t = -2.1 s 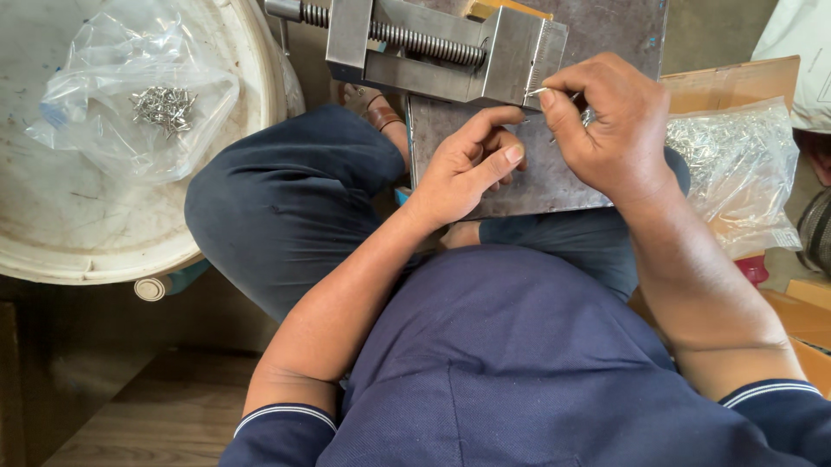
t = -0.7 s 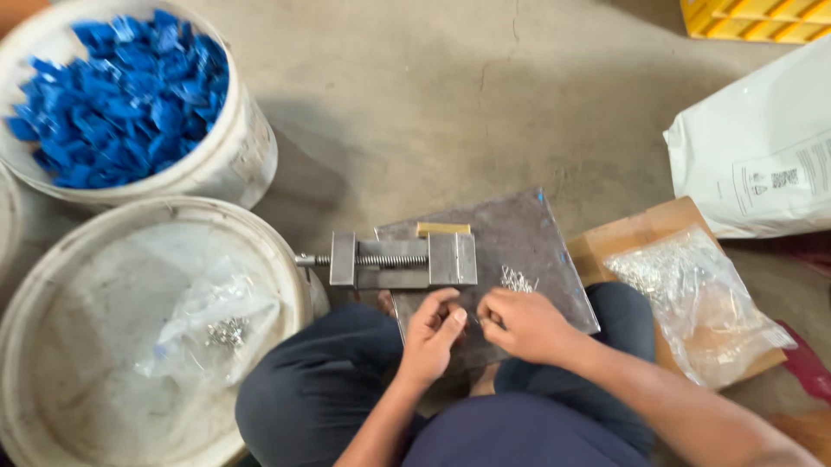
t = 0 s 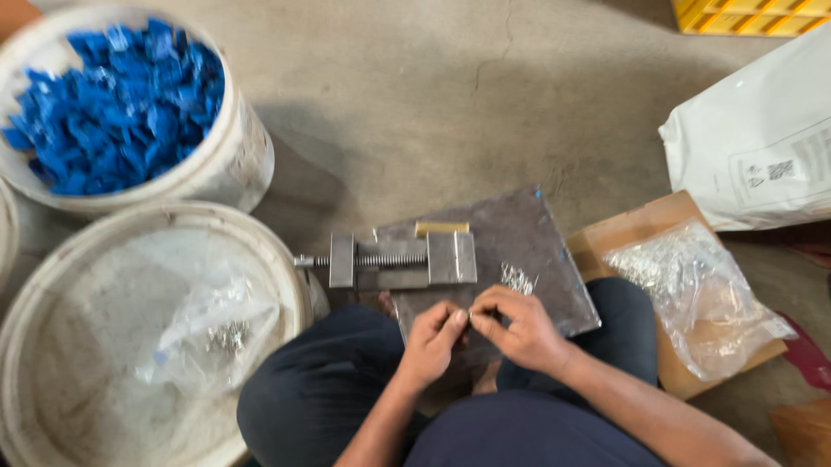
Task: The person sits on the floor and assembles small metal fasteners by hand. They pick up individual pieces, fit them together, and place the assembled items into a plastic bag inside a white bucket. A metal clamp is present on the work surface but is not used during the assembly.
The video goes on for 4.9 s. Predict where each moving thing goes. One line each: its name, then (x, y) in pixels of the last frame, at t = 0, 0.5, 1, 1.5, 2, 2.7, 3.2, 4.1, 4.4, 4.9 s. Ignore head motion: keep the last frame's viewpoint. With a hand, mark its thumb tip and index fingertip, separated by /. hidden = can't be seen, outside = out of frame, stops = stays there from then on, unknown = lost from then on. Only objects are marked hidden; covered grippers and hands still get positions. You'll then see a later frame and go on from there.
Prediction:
small metal pin: (467, 313) (468, 258) (463, 252) hidden hidden hidden hidden hidden hidden hidden
left hand: (463, 312)/(468, 324) (467, 303)/(465, 268) (471, 303)/(465, 262) (470, 301)/(463, 261) (458, 311)/(458, 284) (468, 325)/(470, 307) (478, 327)/(479, 309) (453, 298)/(447, 305) (457, 295)/(453, 298) (465, 293)/(473, 301)
right hand: (475, 313)/(476, 306) (477, 255)/(482, 253) (469, 250)/(473, 250) (497, 244)/(496, 238) (503, 287)/(503, 278) (497, 317)/(495, 301) (497, 315)/(492, 302) (468, 287)/(467, 282) (465, 288)/(468, 283) (485, 283)/(484, 289)

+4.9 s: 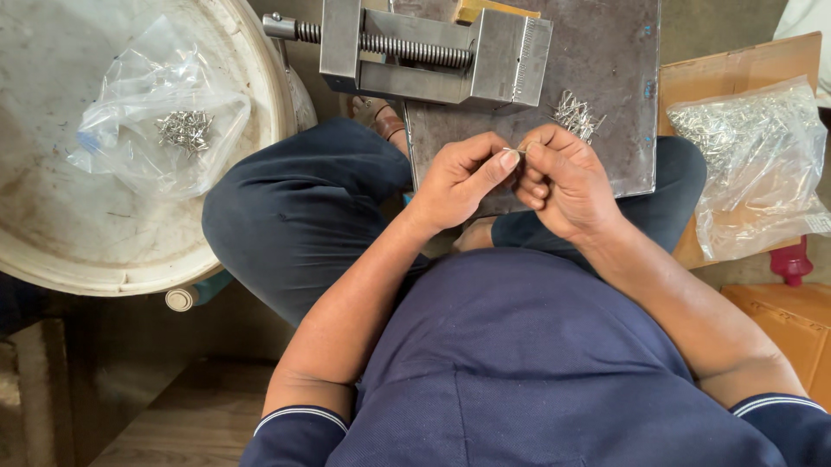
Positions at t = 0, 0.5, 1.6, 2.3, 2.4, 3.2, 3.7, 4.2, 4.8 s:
left hand: (510, 157)/(516, 168) (498, 152)/(499, 171) (503, 165)/(512, 120) (499, 162)/(508, 142) (502, 163)/(510, 141) (498, 164)/(504, 143) (497, 163)/(504, 144) stops
right hand: (537, 147)/(534, 155) (517, 161)/(523, 155) (591, 82)/(593, 75) (591, 137)/(598, 124) (570, 154)/(587, 127) (588, 139)/(589, 130) (576, 150)/(584, 139) (583, 142)/(591, 146) (571, 145)/(576, 147)

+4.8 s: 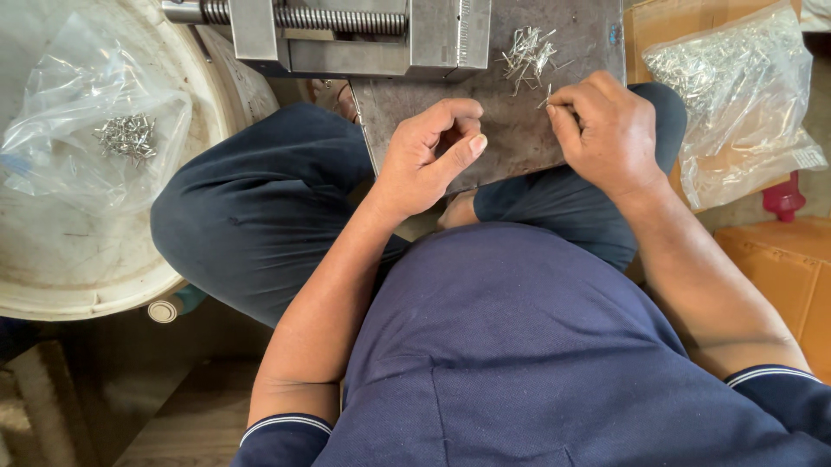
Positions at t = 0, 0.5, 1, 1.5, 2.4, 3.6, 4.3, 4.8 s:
steel screw vise: (357, 29) (357, 29) (357, 29) (357, 29) (357, 29) (357, 29) (379, 26) (369, 37)
small metal pin: (547, 96) (490, 132) (476, 134) (485, 86) (506, 69) hidden hidden hidden
left hand: (480, 143)/(482, 119) (477, 135)/(480, 150) (460, 130)/(467, 155) (467, 133)/(478, 96) (474, 140)/(482, 83) (164, 31)/(197, 50) (209, 49)/(188, 32) (206, 3)/outside
right hand: (552, 106)/(557, 107) (502, 127)/(501, 133) (477, 135)/(486, 127) (501, 86)/(511, 83) (518, 77)/(517, 66) (561, 136)/(563, 126) (550, 124)/(554, 115) (502, 115)/(514, 78)

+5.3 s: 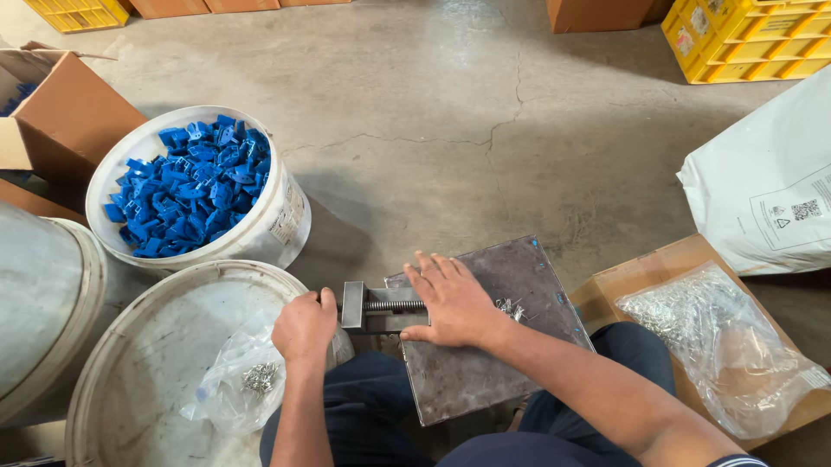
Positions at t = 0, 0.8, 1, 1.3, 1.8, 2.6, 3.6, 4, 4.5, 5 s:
steel screw vise: (399, 306) (394, 308) (391, 304) (393, 305) (410, 311) (409, 282) stops
left hand: (324, 291)/(320, 307) (329, 287)/(326, 303) (325, 285)/(323, 302) (319, 282)/(307, 282) (497, 338)/(457, 276) (466, 309)/(445, 258) (450, 300)/(444, 260) (446, 297)/(443, 256) (450, 300)/(442, 259) (455, 297)/(441, 254)
right hand: (404, 336)/(411, 265) (410, 329)/(411, 271) (407, 330)/(408, 270) (413, 319)/(412, 264) (453, 281)/(436, 281) (500, 195)/(496, 214) (470, 209)/(478, 239) (463, 225)/(473, 259) (461, 244)/(470, 269) (457, 252)/(470, 274)

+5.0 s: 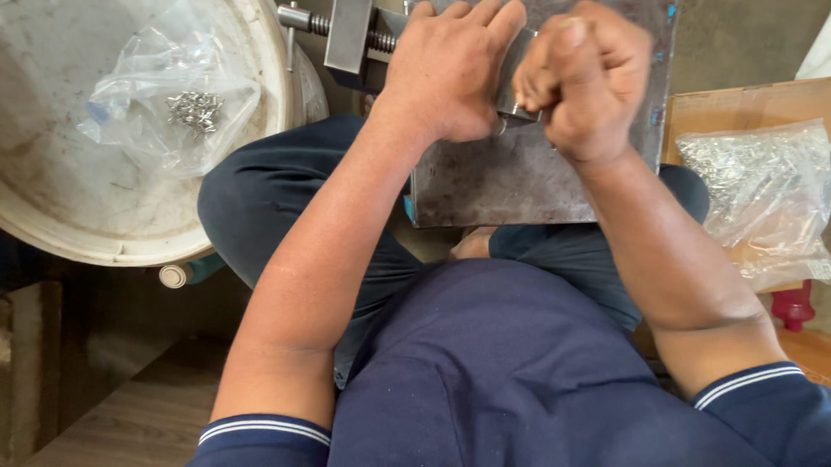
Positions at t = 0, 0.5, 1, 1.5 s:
steel screw vise: (422, 52) (425, 46) (430, 57) (437, 66)
left hand: (494, 110)/(509, 22) (491, 110)/(509, 20) (490, 114)/(513, 33) (495, 131)/(516, 39)
right hand: (575, 27)/(560, 86) (573, 27)/(554, 89) outside/(557, 68) outside/(567, 42)

